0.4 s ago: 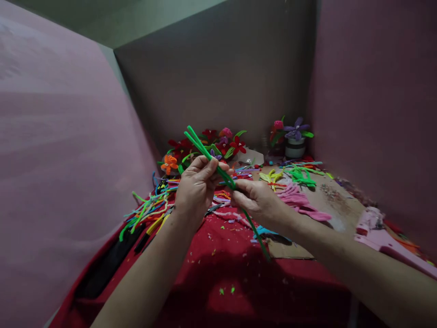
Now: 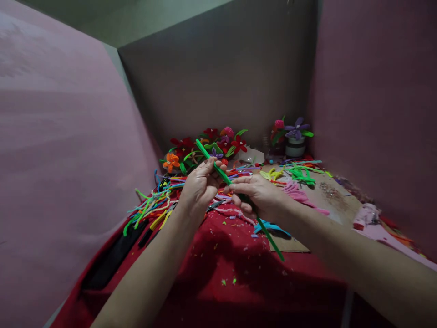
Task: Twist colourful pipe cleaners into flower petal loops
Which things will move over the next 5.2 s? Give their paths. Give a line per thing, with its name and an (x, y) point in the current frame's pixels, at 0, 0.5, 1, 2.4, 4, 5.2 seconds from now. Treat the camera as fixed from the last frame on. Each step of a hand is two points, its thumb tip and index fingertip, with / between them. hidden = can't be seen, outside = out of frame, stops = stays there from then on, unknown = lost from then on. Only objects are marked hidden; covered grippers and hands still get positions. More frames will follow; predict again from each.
green pipe cleaners: (232, 187) (231, 191) (236, 190) (227, 198) (222, 197) (219, 205)
left hand: (215, 159)/(216, 160) (219, 168)/(226, 167) (237, 183)/(238, 180) (221, 181)/(220, 178) (224, 183)/(225, 183) (216, 178)/(221, 183)
right hand: (229, 190)/(226, 192) (230, 195)/(229, 196) (236, 196)/(234, 195) (238, 206)/(233, 203) unknown

